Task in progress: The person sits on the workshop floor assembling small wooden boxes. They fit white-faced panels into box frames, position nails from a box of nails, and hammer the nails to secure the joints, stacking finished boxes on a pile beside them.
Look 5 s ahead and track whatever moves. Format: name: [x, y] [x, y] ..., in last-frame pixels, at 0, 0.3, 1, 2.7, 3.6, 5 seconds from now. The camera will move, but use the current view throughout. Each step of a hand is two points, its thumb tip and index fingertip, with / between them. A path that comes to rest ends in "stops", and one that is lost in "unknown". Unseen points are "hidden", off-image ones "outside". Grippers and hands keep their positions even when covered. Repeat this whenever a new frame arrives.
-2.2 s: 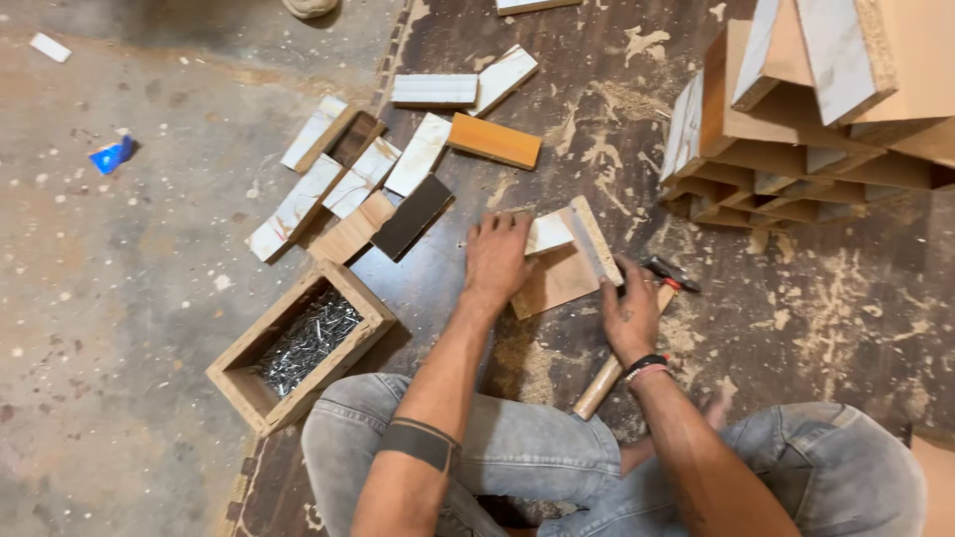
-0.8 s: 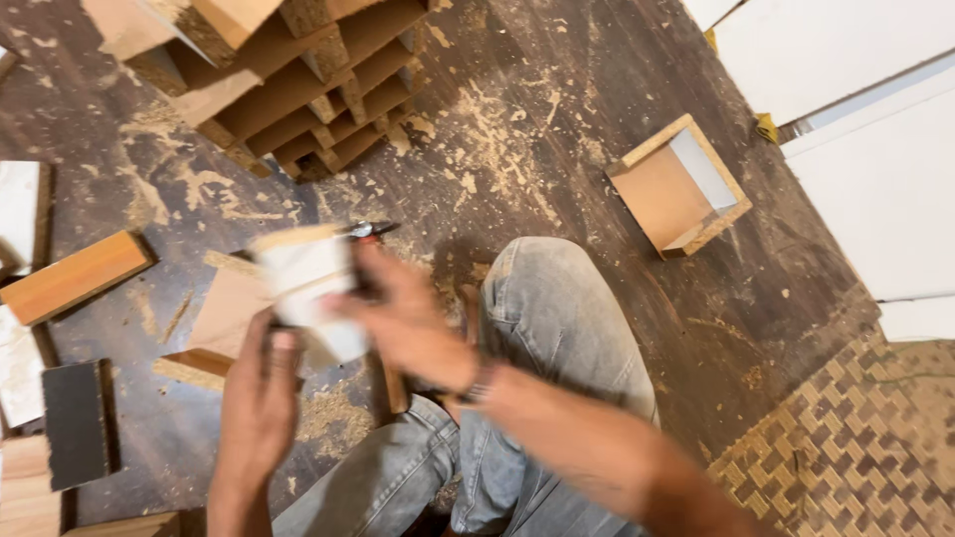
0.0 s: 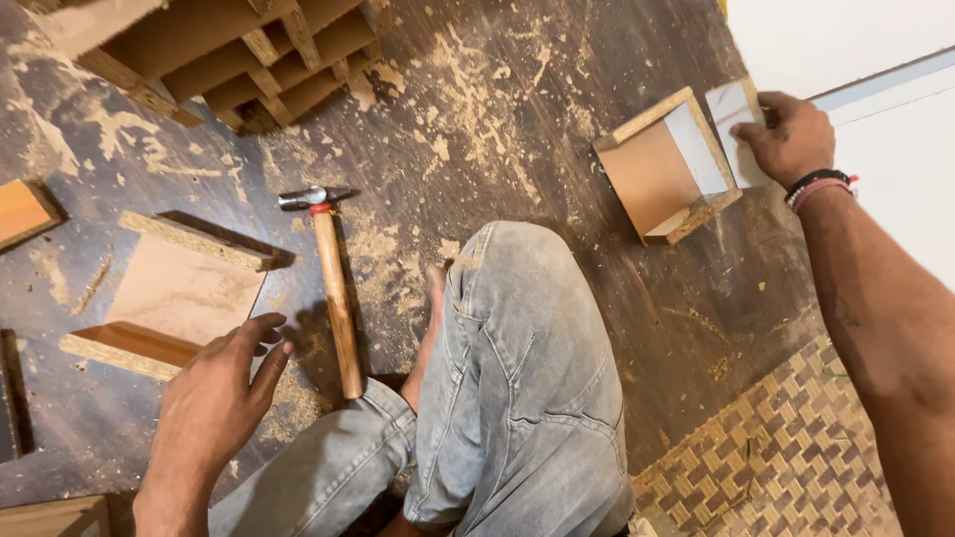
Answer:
white marble-faced panel: [740, 131] [725, 137] [727, 135] [369, 159] [162, 320] [230, 228]
two-sided U-shaped wooden box frame: [176, 295] [176, 295] [176, 295] [187, 274] [164, 254] [202, 267]
left hand: [286, 348]/[273, 324] [297, 349]/[283, 331] [301, 349]/[292, 332] [199, 326]/[114, 338] [211, 326]/[146, 320] [221, 326]/[175, 323]
right hand: [735, 129]/[753, 104] [722, 134]/[742, 101] [723, 132]/[748, 102] [330, 200]/[314, 143] [182, 297]/[157, 304] [220, 225]/[223, 178]

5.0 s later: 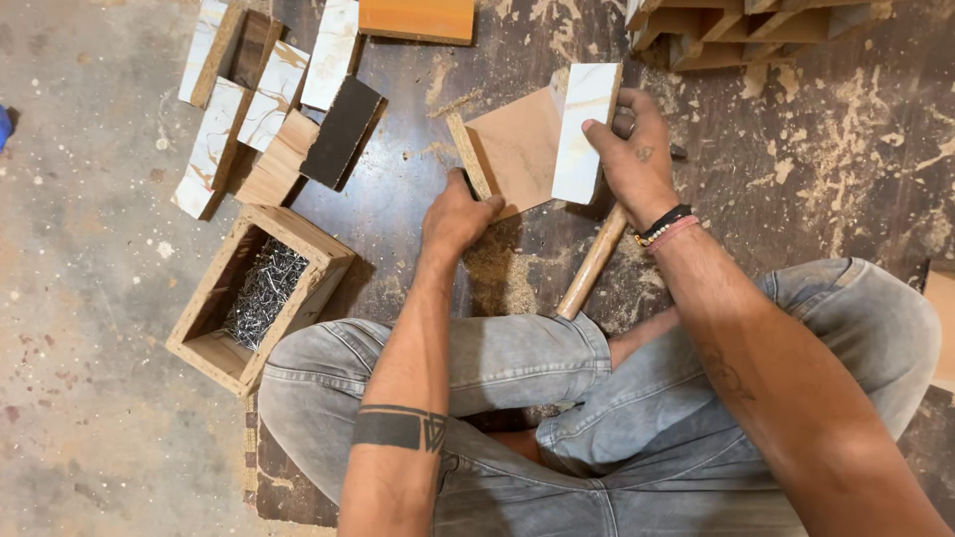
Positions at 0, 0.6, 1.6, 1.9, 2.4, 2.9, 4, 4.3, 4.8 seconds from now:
white marble-faced panel: [586, 133] [567, 135] [503, 187] [499, 186] [496, 184] [506, 186] outside outside outside
two-sided U-shaped wooden box frame: [519, 149] [517, 152] [513, 129] [510, 127] [509, 126] [512, 127] [507, 144] stops
left hand: [500, 202]/[464, 178] [503, 201]/[472, 180] [486, 201]/[460, 177] [482, 202]/[448, 176] [481, 204]/[440, 178] [482, 201]/[447, 181] [482, 198]/[445, 190] [484, 201]/[449, 195] [488, 199]/[453, 195]
right hand: [589, 125]/[612, 91] [569, 139]/[584, 92] [537, 185]/[499, 150] [535, 189]/[499, 151] [532, 193]/[501, 150] [529, 184]/[506, 143] outside outside outside

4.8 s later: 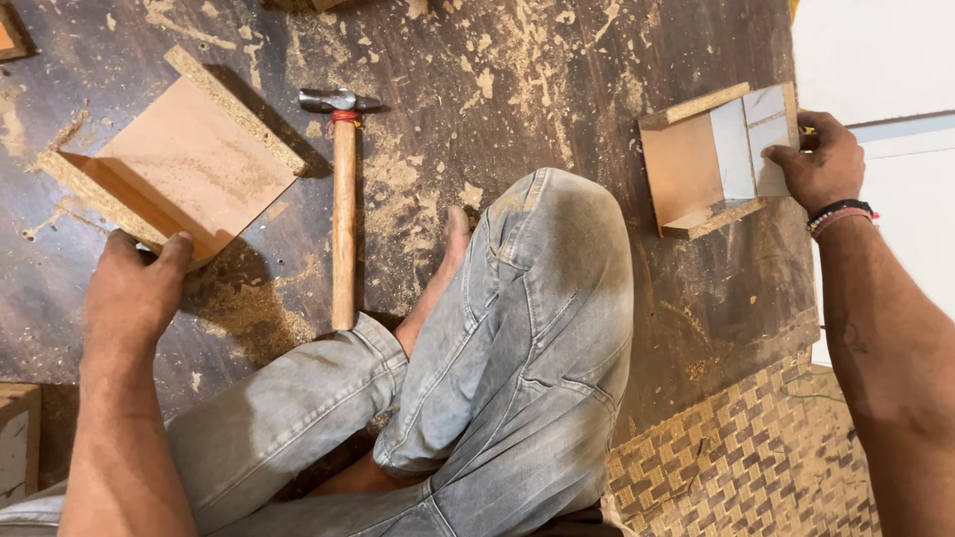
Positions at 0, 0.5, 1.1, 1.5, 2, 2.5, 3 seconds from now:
right hand: [770, 153]/[799, 123] [771, 155]/[799, 124] [825, 132]/[831, 119] [773, 150]/[796, 136] [752, 161]/[777, 136] [771, 163]/[796, 154] [766, 172]/[793, 162]

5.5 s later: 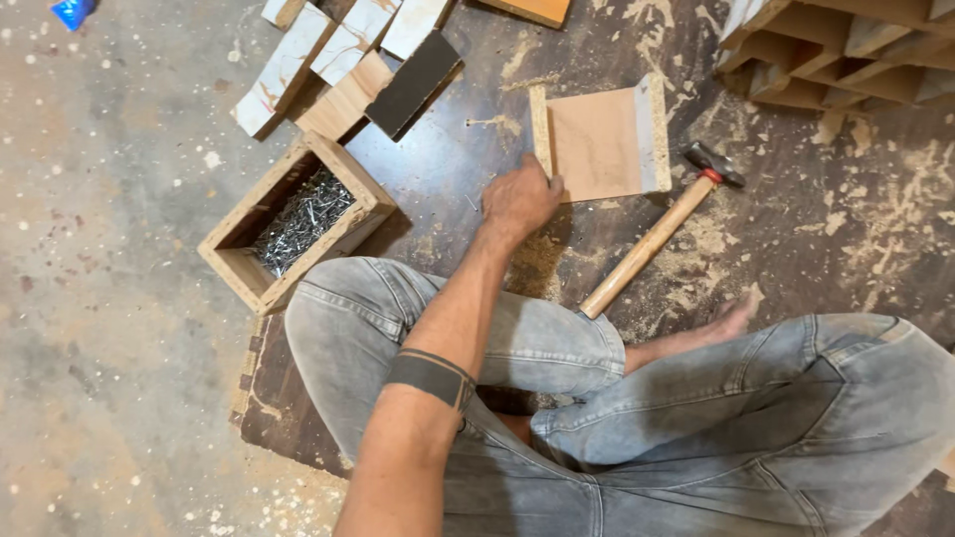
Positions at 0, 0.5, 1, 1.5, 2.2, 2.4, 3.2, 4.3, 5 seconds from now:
white marble-faced panel: hidden [626, 124] [601, 134] [599, 135] [609, 143] [606, 149] [610, 149] [625, 145] [634, 141]
two-sided U-shaped wooden box frame: [600, 142] [591, 153] [606, 164] [609, 165] [622, 168] [619, 160] [615, 163] [608, 165] [603, 163]
left hand: [560, 183]/[529, 172] [565, 185]/[531, 168] [564, 187]/[526, 140] [564, 179]/[538, 107] [563, 192]/[564, 116] [566, 191]/[567, 115] [561, 174]/[556, 104] [560, 182]/[548, 110] [558, 182]/[536, 145]

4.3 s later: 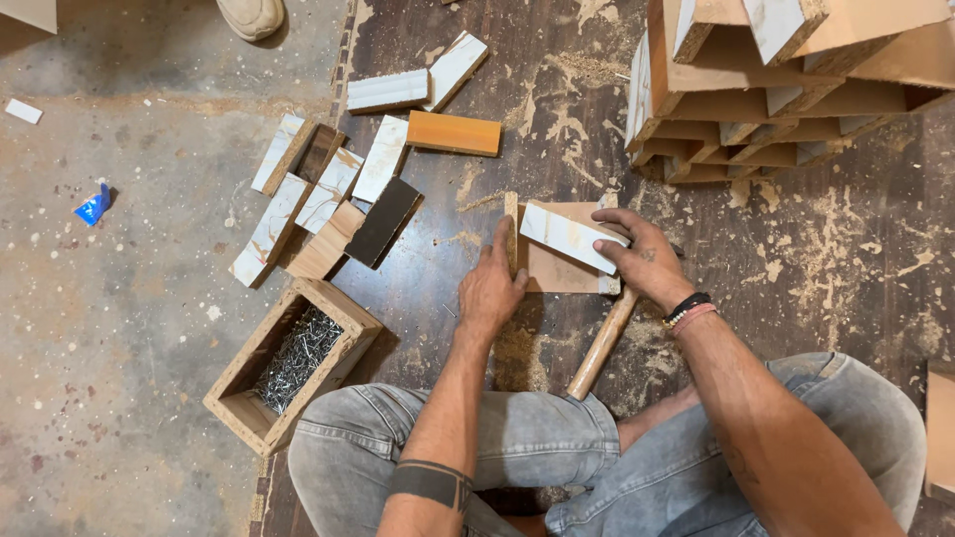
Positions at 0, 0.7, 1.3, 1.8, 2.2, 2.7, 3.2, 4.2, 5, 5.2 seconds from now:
white marble-faced panel: [571, 237] [578, 233] [556, 252] [559, 246] [563, 213] [570, 204] stops
left hand: [526, 275]/[502, 218] [525, 276]/[499, 247] [526, 275]/[500, 247] [527, 276]/[502, 248] [526, 276]/[506, 247] [523, 274]/[509, 247] [524, 277]/[509, 248] [547, 227]/[520, 179] [540, 227]/[521, 191] [541, 229]/[520, 193]
right hand: [597, 245]/[596, 220] [598, 245]/[606, 214] [576, 273]/[576, 240] [587, 269]/[582, 239] [589, 236]/[579, 205] [611, 218]/[596, 195] [616, 219]/[595, 198] [632, 262]/[624, 206] [630, 254]/[623, 204] [627, 252]/[619, 203]

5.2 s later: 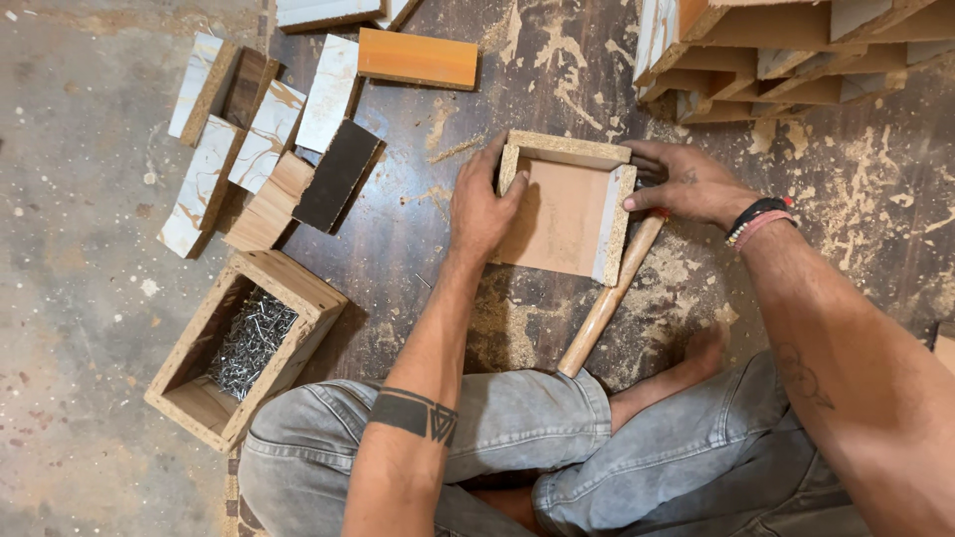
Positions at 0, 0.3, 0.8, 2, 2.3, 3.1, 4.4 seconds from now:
white marble-faced panel: [569, 151] [567, 150] [562, 147] [558, 175] [559, 175] [723, 188] outside
two-sided U-shaped wooden box frame: [563, 215] [561, 215] [557, 212] [556, 227] [555, 227] [541, 213] [534, 205]
left hand: [526, 178]/[501, 134] [523, 180]/[498, 133] [523, 178]/[493, 129] [502, 229]/[486, 155] [503, 229]/[485, 160] [492, 226]/[481, 166] [491, 225]/[468, 177]
right hand: [627, 207]/[619, 146] [626, 207]/[621, 146] [618, 202]/[616, 142] [604, 197]/[608, 171] [603, 200]/[612, 172] [814, 268]/[853, 210] outside

